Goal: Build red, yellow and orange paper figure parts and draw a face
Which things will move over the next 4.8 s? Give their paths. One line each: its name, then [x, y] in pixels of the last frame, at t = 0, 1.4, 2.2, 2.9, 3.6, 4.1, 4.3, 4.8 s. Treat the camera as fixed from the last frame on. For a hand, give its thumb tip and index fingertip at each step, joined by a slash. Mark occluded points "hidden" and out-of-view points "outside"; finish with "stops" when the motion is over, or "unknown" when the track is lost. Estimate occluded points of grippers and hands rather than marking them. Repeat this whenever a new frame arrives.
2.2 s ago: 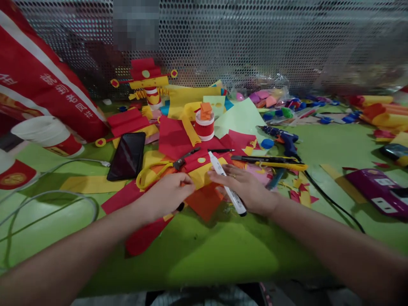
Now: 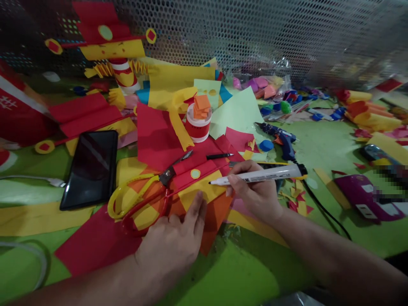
white marker pen: [258, 176] [264, 178] [263, 182] [261, 180] [265, 178] [269, 177] [273, 175] [267, 181]
right hand: [227, 177]/[232, 179] [228, 180]/[233, 179] [226, 184]/[230, 183] [225, 181]/[232, 181] [230, 178]/[236, 179] [233, 175]/[238, 178] [236, 174]/[241, 177] [231, 179]/[235, 181]

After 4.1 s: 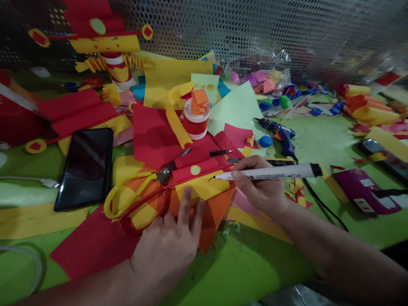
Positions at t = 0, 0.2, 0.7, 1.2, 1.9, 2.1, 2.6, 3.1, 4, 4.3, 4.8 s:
white marker pen: [268, 173] [273, 171] [267, 177] [263, 177] [266, 175] [266, 175] [272, 172] [266, 173] [268, 173] [277, 172] [282, 185]
left hand: [178, 223]/[198, 202] [178, 224]/[198, 203] [179, 224]/[198, 203] [181, 223]/[199, 202] [179, 224]/[197, 202] [179, 225]/[197, 203] [180, 223]/[198, 202] [179, 224]/[198, 201] [180, 223]/[198, 201] [180, 224]/[198, 202] [187, 225]/[204, 202]
right hand: [232, 172]/[237, 175] [235, 171]/[240, 174] [230, 177]/[235, 179] [226, 179]/[231, 178] [229, 175]/[234, 177] [229, 174]/[235, 177] [234, 171]/[240, 174] [230, 174]/[235, 176] [231, 172]/[237, 175] [238, 172]/[242, 174] [243, 183]/[241, 173]

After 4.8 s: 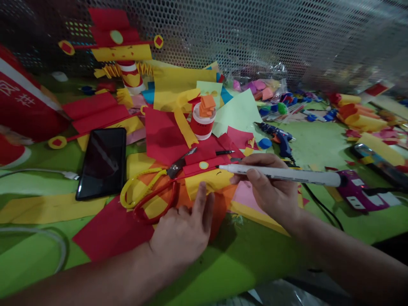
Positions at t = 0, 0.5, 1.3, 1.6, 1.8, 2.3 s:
white marker pen: [279, 173] [288, 179] [269, 217] [256, 210] [256, 209] [256, 206]
left hand: [195, 215]/[209, 195] [179, 197]/[172, 205] [189, 226]/[200, 208] [190, 223]/[201, 205] stops
right hand: [246, 174]/[245, 165] [264, 177]/[257, 169] [238, 210]/[231, 199] [227, 201]/[222, 192] [227, 198]/[222, 191] [226, 194]/[220, 187]

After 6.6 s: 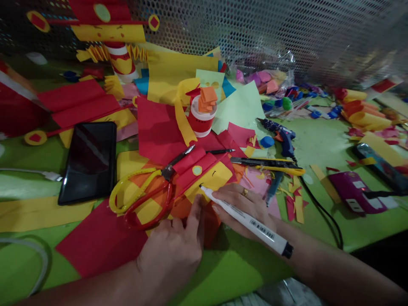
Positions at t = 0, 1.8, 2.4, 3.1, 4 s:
right hand: [224, 205]/[208, 201] [215, 204]/[203, 199] [223, 199]/[219, 196] [220, 202]/[213, 198] [219, 203]/[213, 200]

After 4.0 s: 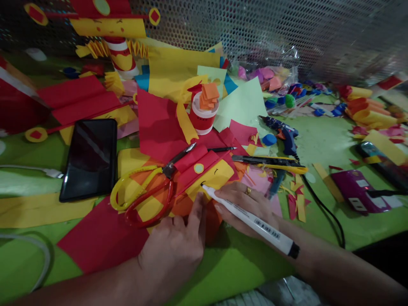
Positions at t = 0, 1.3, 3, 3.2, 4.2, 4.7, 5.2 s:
white marker pen: [250, 219] [251, 218] [267, 183] [258, 176] [245, 187] [271, 226] [280, 221]
left hand: [186, 227]/[201, 205] [185, 229]/[201, 206] [184, 227]/[198, 206] [186, 228]/[202, 205] [194, 228]/[206, 205] [193, 228]/[204, 203] [202, 242]/[211, 219]
right hand: [220, 201]/[214, 197] [226, 206]/[215, 209] [244, 174]/[240, 160] [238, 171]/[238, 158] [227, 183]/[224, 172] [244, 218]/[238, 195] [245, 218]/[233, 197]

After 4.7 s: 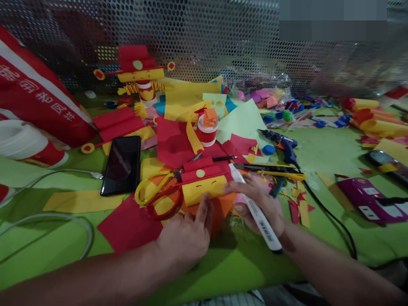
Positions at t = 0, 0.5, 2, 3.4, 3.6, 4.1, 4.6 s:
white marker pen: [254, 209] [263, 207] [267, 250] [260, 212] [262, 211] [167, 152] [169, 152]
left hand: [200, 224]/[209, 204] [207, 233]/[215, 216] [211, 198]/[215, 214] [235, 235]/[218, 220] [232, 231]/[215, 222] [164, 156]/[156, 153] [160, 158]/[155, 157]
right hand: [237, 206]/[229, 186] [238, 206]/[228, 190] [227, 250]/[230, 244] [239, 237]/[232, 217] [242, 238]/[232, 215] [244, 172]/[235, 164] [220, 146]/[216, 129]

